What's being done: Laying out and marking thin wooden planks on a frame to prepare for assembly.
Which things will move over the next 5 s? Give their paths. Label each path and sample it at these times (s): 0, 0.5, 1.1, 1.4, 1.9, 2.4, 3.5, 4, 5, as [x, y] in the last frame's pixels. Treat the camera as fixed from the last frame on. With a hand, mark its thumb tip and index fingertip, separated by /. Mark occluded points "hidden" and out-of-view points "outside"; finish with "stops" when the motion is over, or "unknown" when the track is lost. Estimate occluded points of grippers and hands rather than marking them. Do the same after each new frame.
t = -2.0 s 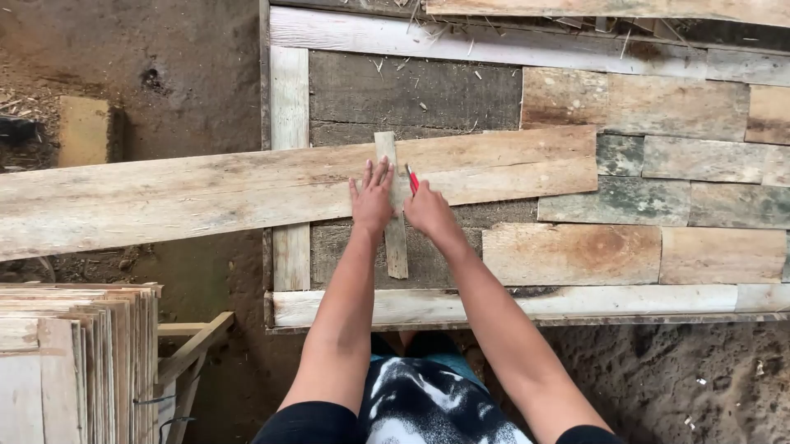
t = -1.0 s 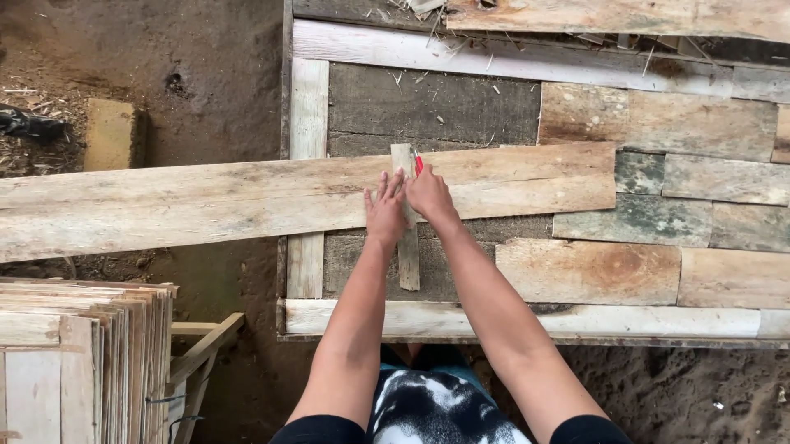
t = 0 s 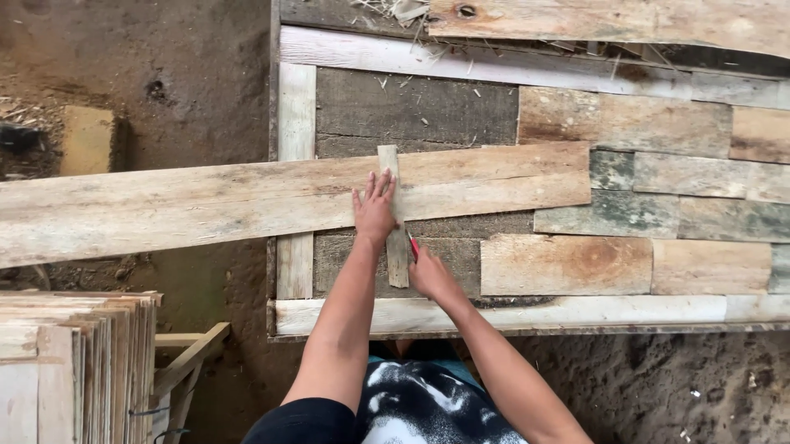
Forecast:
red utility knife: [413, 245] [411, 229] [608, 168] [534, 206] [551, 226] [543, 224] [550, 221] [540, 227] [534, 184]
narrow wooden guide strip: [394, 217] [390, 200] [612, 123] stops
long thin wooden plank: [228, 203] [215, 197] [297, 168] [329, 164] [347, 207] [235, 307] [137, 211] [147, 159] [149, 186]
left hand: [398, 230]/[394, 180] [397, 227]/[385, 190] [395, 195]/[383, 156] [392, 182]/[381, 160] [397, 153]/[383, 165] [385, 131]/[377, 159] [405, 193]/[407, 167] [402, 194]/[403, 166] [403, 201]/[403, 166]
right hand: [406, 271]/[414, 268] [386, 253]/[411, 241] [587, 163]/[585, 177] [509, 202]/[512, 214] [537, 208]/[527, 225] [527, 205]/[521, 219] [530, 202]/[537, 214] [519, 209]/[522, 224] [512, 175]/[515, 187]

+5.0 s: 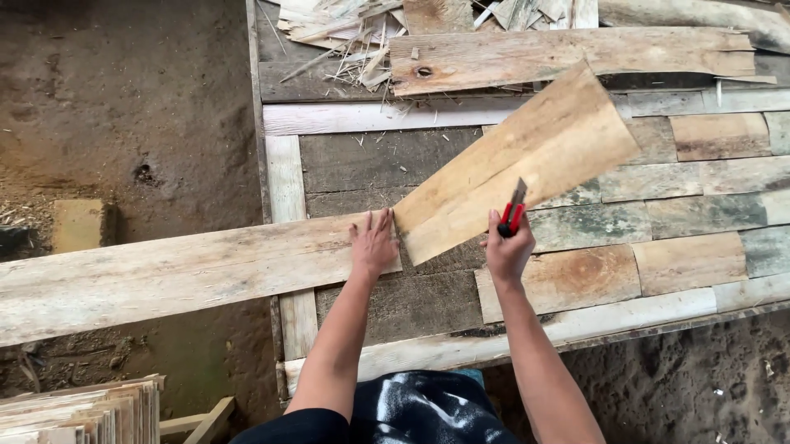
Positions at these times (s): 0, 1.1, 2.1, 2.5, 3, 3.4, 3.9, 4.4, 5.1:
red utility knife: [512, 215] [443, 192] [501, 179] [500, 177] [501, 173] [501, 170] [507, 170] [508, 169] [480, 183]
long thin wooden plank: [185, 271] [213, 253] [275, 190] stops
short tan wooden plank piece: [518, 163] [405, 170] [396, 160] stops
left hand: [396, 246]/[391, 214] [398, 249]/[391, 219] [420, 234]/[418, 205] [353, 188]/[329, 155] [356, 193]/[332, 170] stops
right hand: [492, 209]/[497, 219] [423, 187]/[431, 192] [484, 187]/[491, 184] [476, 190]/[492, 185] [485, 183]/[497, 179] [487, 182]/[497, 178] [491, 184]/[501, 175] [492, 182]/[501, 173] [464, 196]/[483, 188]

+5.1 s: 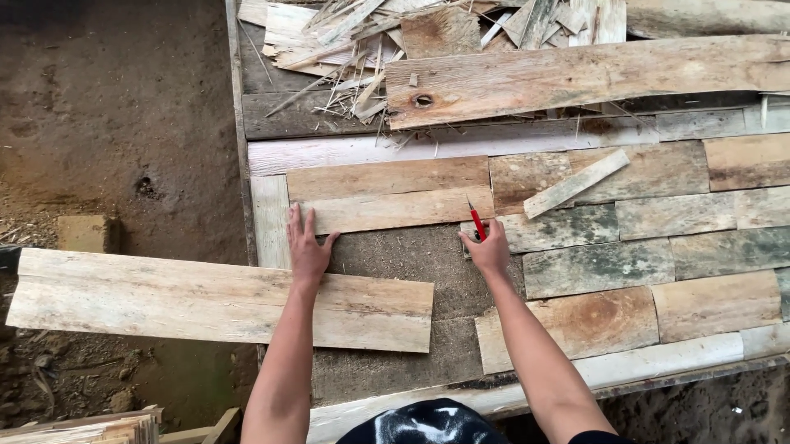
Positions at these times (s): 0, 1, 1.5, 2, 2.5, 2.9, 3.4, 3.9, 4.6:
red utility knife: [476, 222] [488, 220] [489, 216] [491, 209] [497, 208] [494, 207] [452, 274] [463, 217] [376, 171]
left hand: [342, 235]/[314, 210] [342, 235]/[317, 211] [338, 235]/[317, 214] [338, 235]/[318, 214] [339, 235]/[318, 214] [339, 234]/[317, 215] [325, 227]/[314, 215] [321, 234]/[318, 221] [337, 233]/[324, 215]
right hand: [459, 236]/[480, 227] [465, 236]/[486, 221] [467, 232]/[489, 216] [470, 223]/[493, 209] [472, 223]/[496, 210] [474, 222]/[495, 208] [427, 291]/[443, 292] [450, 225]/[459, 217] [377, 208]/[375, 160]

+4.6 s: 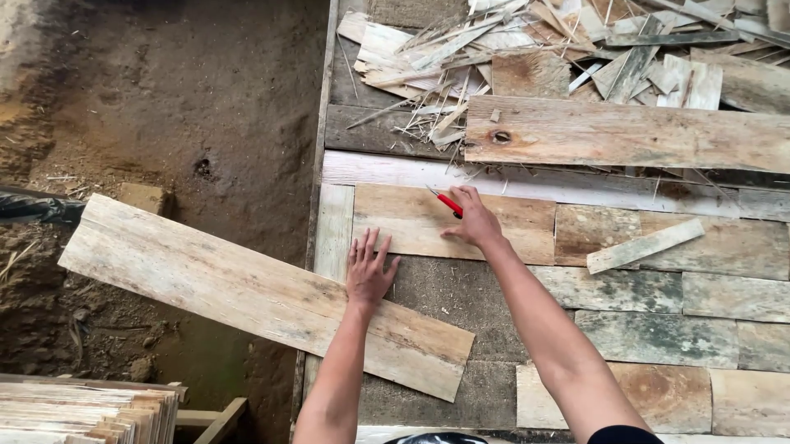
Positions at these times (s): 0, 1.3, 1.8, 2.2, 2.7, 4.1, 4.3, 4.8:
red utility knife: [448, 202] [457, 212] [457, 339] [457, 337] [465, 354] [518, 432] [539, 404] [571, 418]
long thin wooden plank: [265, 296] [265, 296] [260, 288] [265, 283] [256, 285] [230, 237] [226, 274] [302, 310]
left hand: [399, 257]/[390, 237] [398, 255]/[389, 236] [384, 257]/[381, 241] [341, 308]/[348, 288] [353, 299]/[344, 297] [83, 327]/[83, 304] [164, 373]/[161, 354] [259, 371]/[239, 378]
right hand: [443, 239]/[449, 191] [439, 233]/[452, 210] [434, 358]/[459, 337] [434, 361]/[458, 341] [441, 369]/[468, 362] [514, 417]/[491, 410] [511, 408]/[516, 410] [542, 417]/[558, 417]

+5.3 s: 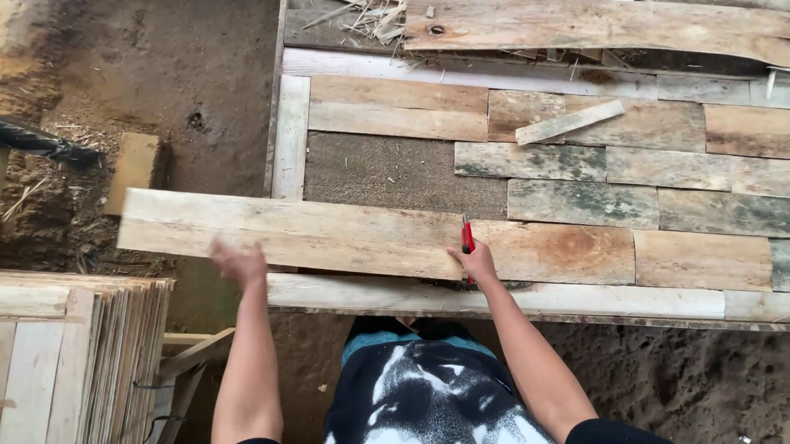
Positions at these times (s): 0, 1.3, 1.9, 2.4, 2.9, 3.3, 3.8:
red utility knife: [468, 241] [462, 238] [440, 250] [464, 242] [468, 241] [472, 246] [460, 254]
long thin wooden plank: [294, 234] [272, 128] [225, 104] [291, 228] [285, 232] [273, 232] [273, 237]
left hand: [261, 243]/[219, 237] [260, 112]/[259, 106] [144, 93]/[88, 95] [312, 240]/[297, 208] [309, 259]/[310, 212] [308, 233]/[306, 197] [301, 239]/[305, 209]
right hand: [451, 250]/[462, 252] [453, 227]/[446, 232] [421, 241]/[427, 241] [441, 246]/[455, 251] [450, 252]/[458, 247] [451, 259]/[460, 254] [441, 258]/[451, 256]

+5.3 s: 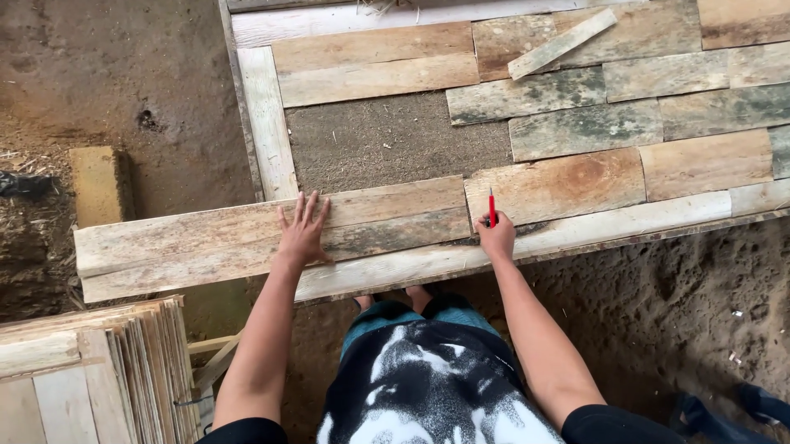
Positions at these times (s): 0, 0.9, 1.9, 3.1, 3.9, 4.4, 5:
red utility knife: [491, 210] [483, 197] [477, 181] [480, 209] [483, 210] [443, 210] [441, 210]
long thin wooden plank: [274, 238] [286, 228] [273, 242] [276, 238] stops
left hand: [331, 267]/[329, 202] [330, 253]/[346, 229] [340, 259]/[334, 196] [326, 268]/[331, 202] [327, 266]/[337, 203] [309, 242]/[313, 207] [311, 250]/[305, 213]
right hand: [475, 225]/[482, 218] [468, 211]/[469, 203] [459, 195]/[464, 187] [467, 224]/[472, 220] [468, 228]/[475, 221] [428, 229]/[446, 199] [429, 231]/[445, 199]

